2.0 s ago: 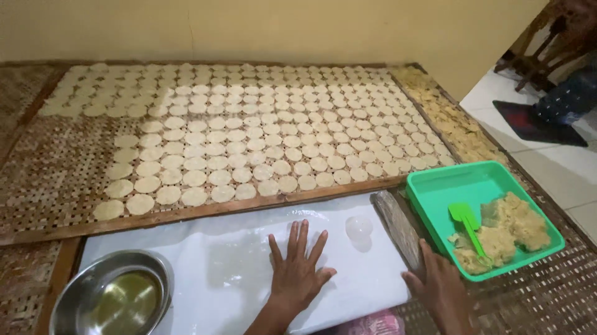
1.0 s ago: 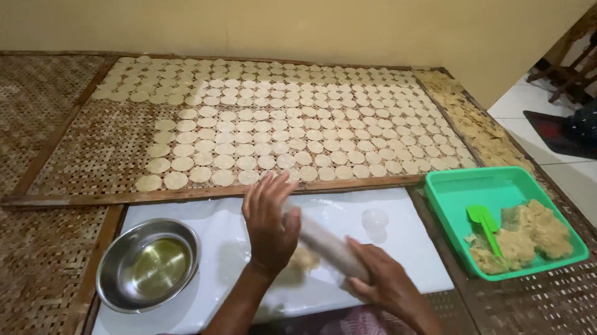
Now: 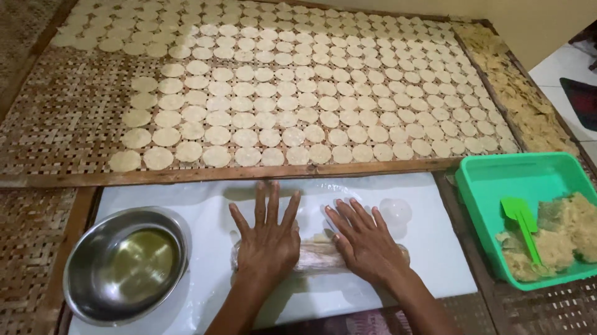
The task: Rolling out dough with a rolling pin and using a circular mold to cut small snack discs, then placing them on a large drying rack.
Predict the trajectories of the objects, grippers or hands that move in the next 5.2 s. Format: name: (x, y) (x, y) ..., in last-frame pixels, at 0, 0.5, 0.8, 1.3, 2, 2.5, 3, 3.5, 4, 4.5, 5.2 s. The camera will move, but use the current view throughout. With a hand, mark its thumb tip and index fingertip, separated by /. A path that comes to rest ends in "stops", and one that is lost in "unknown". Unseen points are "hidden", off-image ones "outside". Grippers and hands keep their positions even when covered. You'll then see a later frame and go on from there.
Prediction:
plastic-wrapped wooden rolling pin: (320, 257) (320, 261) (316, 235) (315, 249) (323, 281) (319, 268) (316, 235) (318, 223) (320, 244) (326, 257) (330, 284)
left hand: (296, 229)/(297, 191) (295, 227)/(292, 191) (284, 191)/(286, 156) (288, 223)/(288, 182) (301, 274)/(286, 238) (293, 248)/(277, 214) (287, 198)/(280, 163) (288, 179)/(286, 145) (296, 228)/(280, 191) (302, 257)/(281, 221) (307, 306)/(288, 262)
right hand: (337, 238)/(330, 210) (338, 231)/(332, 204) (325, 200)/(322, 177) (325, 218)/(322, 188) (339, 265)/(339, 232) (342, 255)/(344, 224) (338, 206)/(336, 178) (331, 189)/(330, 160) (339, 219)/(336, 189) (357, 240)/(350, 213) (363, 279)/(367, 247)

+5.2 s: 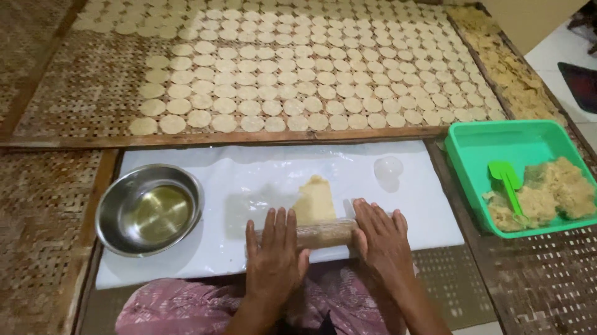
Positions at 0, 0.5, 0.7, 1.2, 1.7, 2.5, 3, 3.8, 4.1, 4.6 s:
plastic-wrapped wooden rolling pin: (326, 234) (315, 223) (312, 244) (303, 222) (303, 195) (306, 233) (312, 238) (313, 233) (310, 213) (307, 179)
left hand: (306, 253)/(287, 213) (285, 244)/(280, 197) (279, 262)/(274, 222) (280, 211)/(264, 179) (272, 165)/(264, 133) (283, 238)/(264, 208) (290, 259)/(273, 218) (283, 257)/(277, 220) (283, 233)/(280, 197) (290, 160)/(276, 126)
right hand: (356, 232)/(359, 203) (347, 239)/(337, 199) (340, 259)/(332, 221) (328, 200)/(320, 178) (320, 162)/(318, 140) (338, 218)/(331, 195) (336, 202)/(329, 180) (329, 191)/(331, 179) (333, 206)/(336, 192) (323, 150)/(320, 127)

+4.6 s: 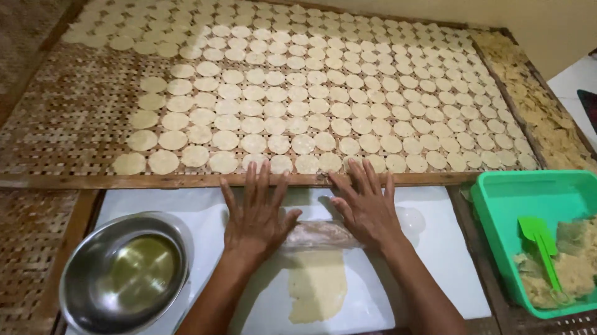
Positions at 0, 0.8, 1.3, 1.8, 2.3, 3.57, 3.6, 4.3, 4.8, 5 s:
plastic-wrapped wooden rolling pin: (316, 235) (320, 246) (325, 269) (332, 286) (335, 310) (324, 226) (325, 226) (315, 243) (307, 254) (304, 264)
left hand: (298, 213)/(284, 173) (297, 238)/(280, 203) (304, 288)/(283, 249) (308, 318)/(289, 277) outside/(295, 307) (311, 184)/(311, 145) (313, 181)/(311, 143) (296, 220)/(283, 187) (284, 237)/(267, 207) (280, 257)/(262, 225)
right hand: (335, 201)/(333, 173) (341, 217)/(338, 187) (366, 252)/(356, 225) (377, 281)/(371, 252) (369, 327)/(380, 285) (365, 199)/(360, 174) (365, 197)/(360, 172) (346, 232)/(345, 206) (338, 249)/(337, 219) (338, 266)/(335, 235)

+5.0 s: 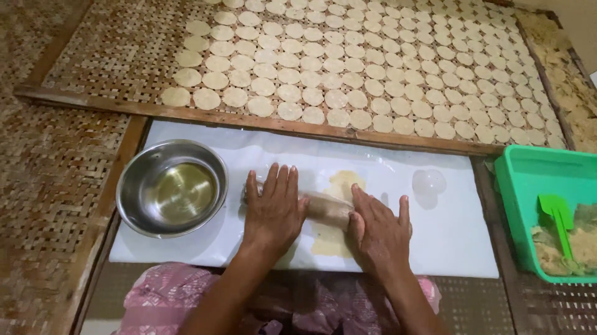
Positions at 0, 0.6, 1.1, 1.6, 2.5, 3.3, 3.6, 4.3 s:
plastic-wrapped wooden rolling pin: (326, 209) (327, 210) (326, 232) (336, 229) (348, 179) (336, 212) (339, 216) (348, 164)
left hand: (304, 201)/(291, 170) (306, 189)/(294, 157) (300, 234)/(287, 200) (297, 243)/(300, 198) (330, 135)/(332, 97) (320, 215)/(305, 180) (321, 229)/(308, 188) (319, 172)/(324, 141)
right hand: (356, 215)/(357, 188) (360, 198)/(358, 177) (364, 229)/(358, 203) (365, 253)/(365, 213) (373, 151)/(373, 127) (365, 210)/(370, 181) (367, 181)/(359, 164) (367, 183)/(370, 150)

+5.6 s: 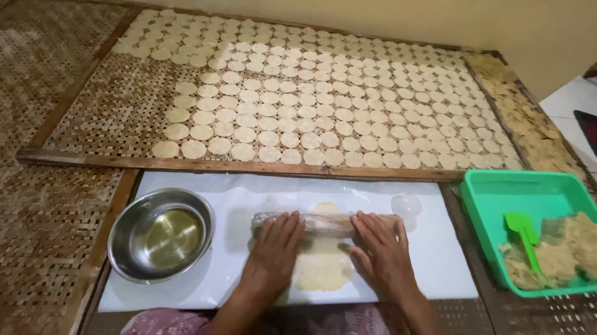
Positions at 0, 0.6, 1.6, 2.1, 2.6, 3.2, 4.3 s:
plastic-wrapped wooden rolling pin: (327, 225) (326, 281) (327, 223) (333, 268) (330, 252) (331, 211) (322, 267)
left hand: (295, 250)/(300, 218) (284, 283)/(293, 255) (306, 191)/(301, 157) (312, 271)/(295, 234) (306, 253)/(294, 220) (309, 170)/(309, 138) (298, 289)/(281, 249)
right hand: (349, 245)/(356, 213) (357, 304)/(354, 267) (353, 194)/(353, 183) (359, 267)/(367, 231) (352, 275)/(355, 236) (356, 189)/(354, 166) (354, 276)/(347, 250)

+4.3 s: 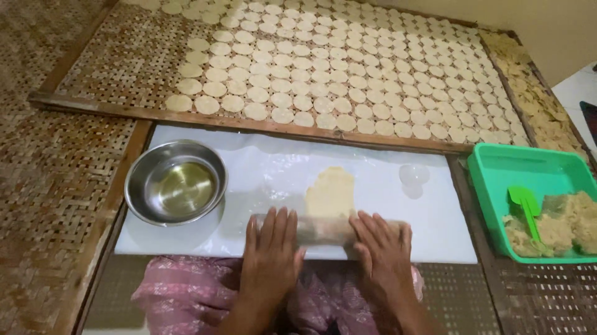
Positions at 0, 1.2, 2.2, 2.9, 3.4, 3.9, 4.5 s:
plastic-wrapped wooden rolling pin: (328, 231) (332, 150) (340, 216) (352, 214) (463, 202) (448, 199) (448, 199)
small clear plastic round mold: (413, 176) (413, 176) (413, 176) (413, 176) (413, 176) (413, 176) (336, 167)
left hand: (304, 250)/(290, 212) (315, 126)/(314, 92) (308, 231)/(301, 197) (294, 223)/(287, 188) (276, 227)/(283, 202) (278, 209)/(287, 191) (279, 207)/(288, 185)
right hand: (358, 241)/(353, 217) (347, 138)/(351, 116) (362, 233)/(363, 203) (367, 235)/(375, 203) (457, 233)/(482, 216) (406, 180)/(407, 157) (340, 185)/(336, 155)

